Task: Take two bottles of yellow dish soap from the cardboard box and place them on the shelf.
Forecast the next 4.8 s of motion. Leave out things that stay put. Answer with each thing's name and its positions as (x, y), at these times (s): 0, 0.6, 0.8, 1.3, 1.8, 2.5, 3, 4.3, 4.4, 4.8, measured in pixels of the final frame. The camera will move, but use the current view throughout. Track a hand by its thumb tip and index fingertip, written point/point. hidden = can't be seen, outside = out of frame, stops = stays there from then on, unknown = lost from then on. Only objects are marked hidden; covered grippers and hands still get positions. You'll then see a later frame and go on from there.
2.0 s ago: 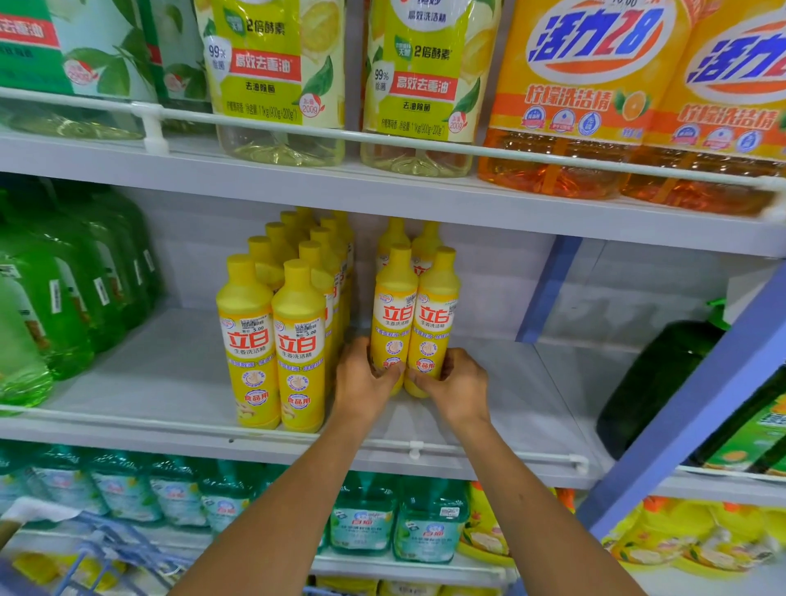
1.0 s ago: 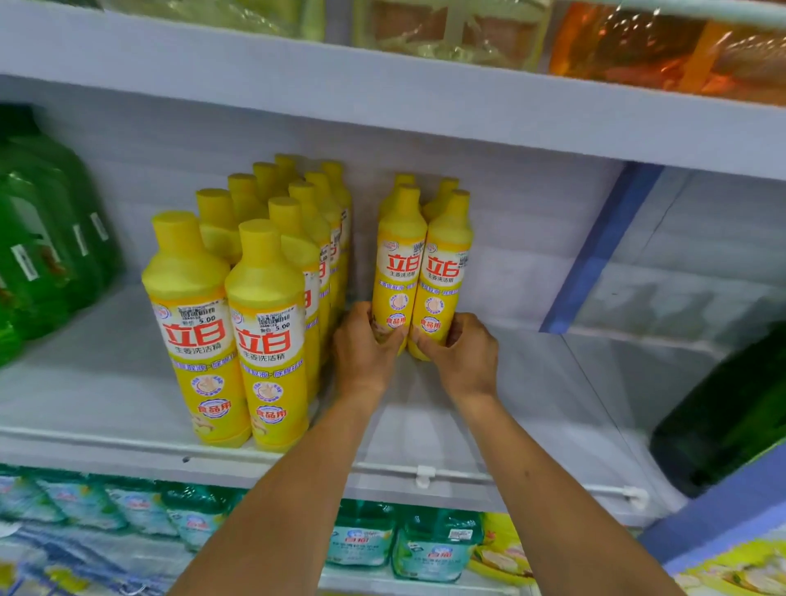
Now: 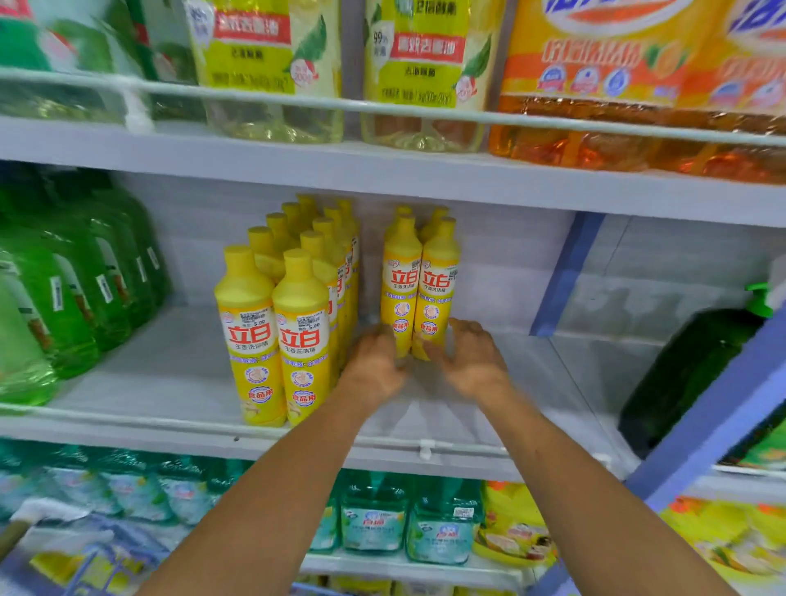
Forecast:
yellow dish soap bottle: hidden hidden outside outside outside outside outside (204, 533) (251, 480) (391, 354)
yellow dish soap bottle: hidden hidden hidden outside outside outside outside (346, 519) (367, 474) (450, 358)
left hand: (410, 371)/(394, 338) (333, 582)/(321, 471) outside/(198, 553) outside outside outside outside (324, 398)/(304, 336) (359, 360)/(334, 313) (443, 291)/(407, 259)
right hand: (424, 345)/(446, 329) (366, 555)/(409, 462) outside/(293, 548) outside outside outside outside (350, 451)/(387, 376) (374, 408)/(399, 341) (432, 328)/(450, 281)

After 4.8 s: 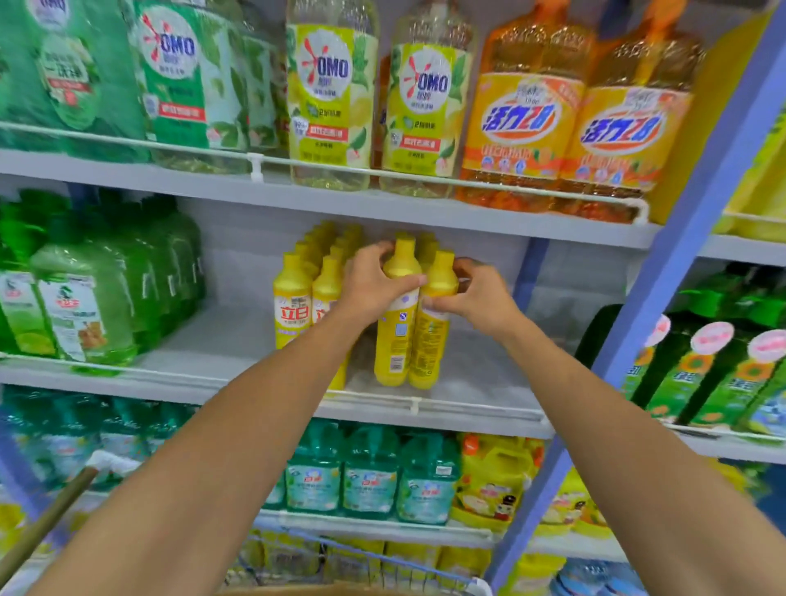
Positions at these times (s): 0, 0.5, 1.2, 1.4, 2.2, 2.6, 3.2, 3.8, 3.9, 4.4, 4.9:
yellow dish soap bottle: (397, 315) (406, 327) (401, 324) (399, 326) (397, 320) (397, 314) (396, 306) stops
yellow dish soap bottle: (432, 322) (437, 330) (433, 328) (433, 329) (429, 326) (429, 318) (426, 311) stops
left hand: (429, 282)/(405, 264) (428, 313)/(411, 295) (417, 349)/(394, 315) (408, 358)/(394, 323) (409, 356)/(387, 333) (409, 351)/(383, 332) (406, 348)/(384, 332) (408, 341)/(385, 328) (408, 342)/(385, 328) (407, 342)/(387, 329) (411, 383)/(394, 345)
right hand: (421, 307)/(433, 279) (428, 318)/(442, 293) (422, 335)/(440, 314) (426, 344)/(437, 321) (410, 351)/(432, 329) (409, 343)/(435, 336) (408, 346)/(430, 333) (407, 340)/(427, 331) (406, 340)/(427, 330) (406, 339)/(427, 328) (421, 370)/(439, 335)

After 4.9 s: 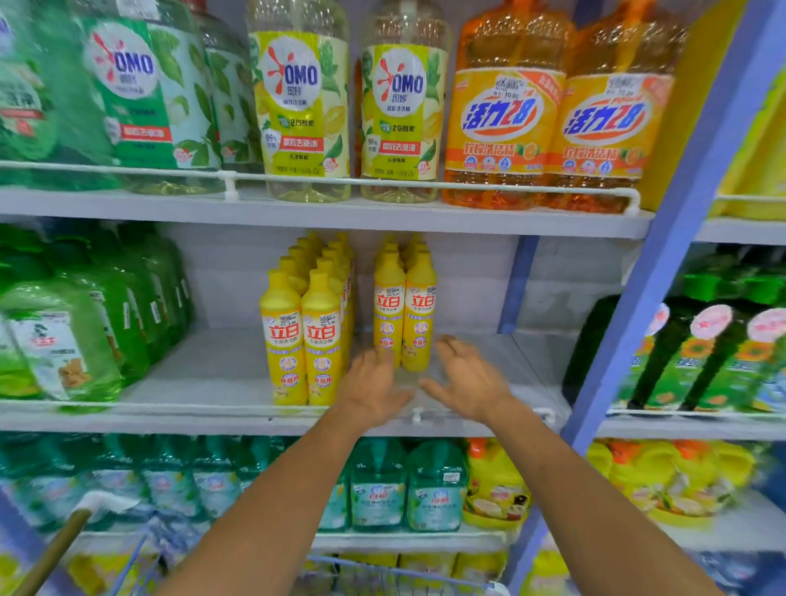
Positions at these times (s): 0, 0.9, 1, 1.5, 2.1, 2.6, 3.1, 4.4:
yellow dish soap bottle: hidden outside outside outside outside outside outside (386, 342)
yellow dish soap bottle: hidden outside outside outside outside outside outside (423, 337)
left hand: (412, 393)/(391, 355) outside outside outside outside outside (310, 591)/(289, 546) (409, 323)/(380, 295)
right hand: (421, 380)/(436, 341) outside/(309, 580) outside outside outside outside outside/(343, 564) (407, 304)/(427, 282)

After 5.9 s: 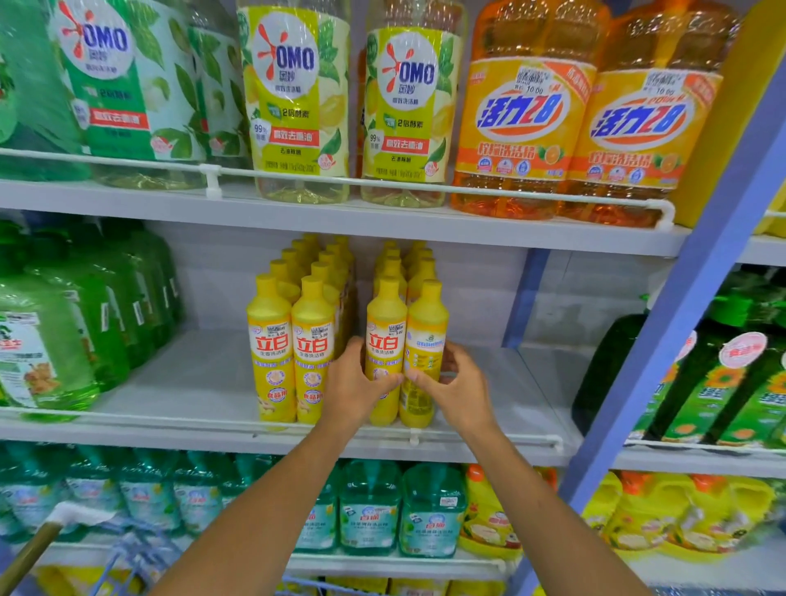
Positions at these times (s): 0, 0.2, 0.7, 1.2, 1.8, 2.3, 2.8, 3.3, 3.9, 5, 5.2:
yellow dish soap bottle: (384, 353) (385, 352) (386, 350) (387, 349) (388, 346) (386, 338) (387, 337) (386, 336) (390, 347) stops
yellow dish soap bottle: (424, 355) (424, 356) (425, 356) (424, 353) (425, 347) (423, 340) (423, 339) (423, 337) (426, 350) stops
left hand: (406, 380)/(378, 348) (395, 388)/(379, 359) (397, 384)/(380, 358) (396, 382)/(382, 355) (399, 382)/(376, 358) (398, 379)/(374, 355) (398, 377)/(374, 354) (397, 377)/(375, 354) (394, 451)/(379, 408) outside outside
right hand: (409, 375)/(429, 349) (410, 390)/(427, 360) (405, 389)/(427, 362) (398, 381)/(424, 358) (403, 388)/(426, 364) (401, 381)/(423, 364) (401, 382)/(424, 364) (402, 379)/(425, 366) (410, 446)/(436, 396) outside outside

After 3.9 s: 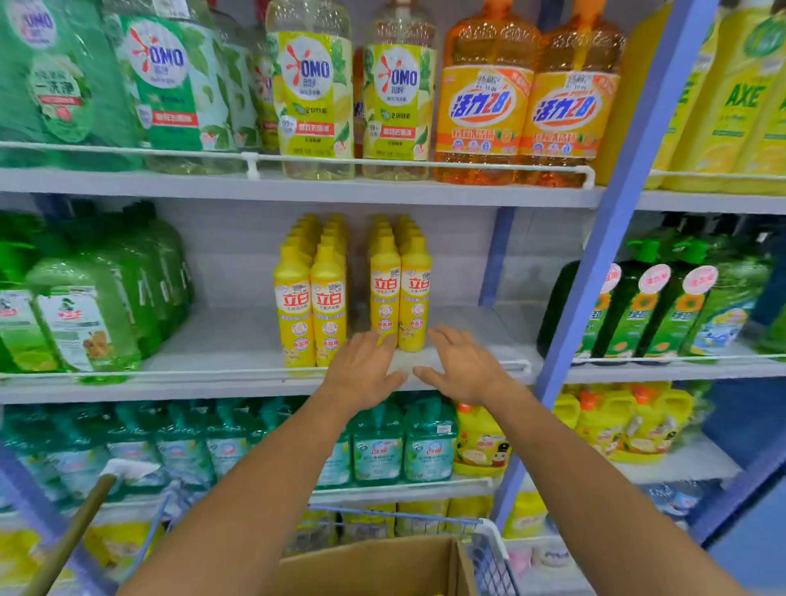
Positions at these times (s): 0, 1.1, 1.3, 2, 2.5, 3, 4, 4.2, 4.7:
yellow dish soap bottle: hidden outside outside outside outside (312, 564) (401, 295) (396, 295) (390, 301)
yellow dish soap bottle: hidden outside outside outside outside (349, 554) (431, 296) (425, 295) (421, 301)
left hand: (403, 373)/(386, 345) outside outside outside outside (328, 532)/(314, 507) (411, 271)/(388, 252) (404, 273)/(383, 254) (404, 288)/(385, 269)
right hand: (414, 367)/(431, 332) outside/(373, 576) outside outside outside (343, 533)/(360, 496) (420, 278)/(429, 252) (414, 275)/(429, 247) (409, 285)/(426, 262)

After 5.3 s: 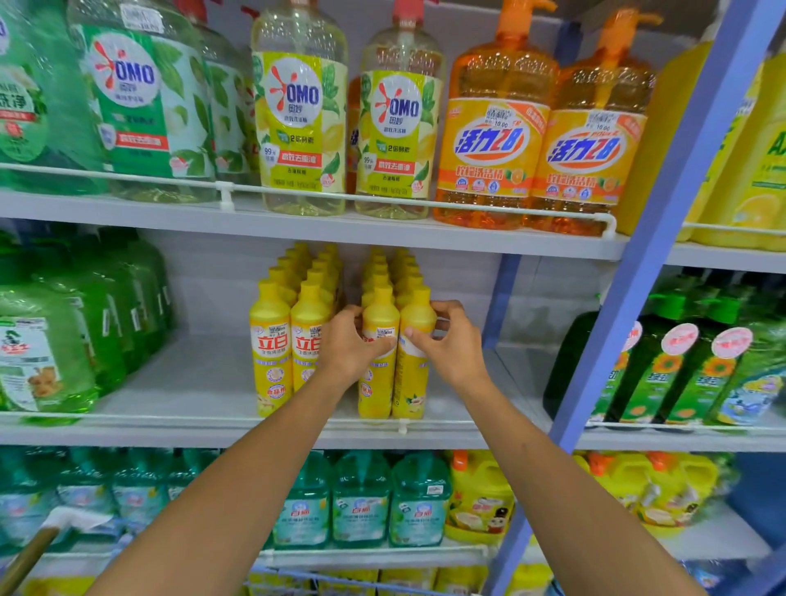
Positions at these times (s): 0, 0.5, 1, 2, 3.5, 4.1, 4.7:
yellow dish soap bottle: (378, 354) (379, 353) (380, 353) (378, 353) (364, 369) (364, 369) hidden
yellow dish soap bottle: (414, 354) (415, 353) (416, 353) (414, 352) (403, 372) (403, 372) hidden
left hand: (397, 345)/(375, 323) (396, 361)/(372, 333) (397, 380)/(372, 351) (391, 394)/(369, 365) (318, 581)/(302, 492) outside/(217, 576) outside
right hand: (408, 331)/(429, 308) (405, 343)/(428, 319) (400, 368)/(425, 347) (395, 382)/(425, 364) (350, 556)/(391, 464) outside/(302, 544) outside

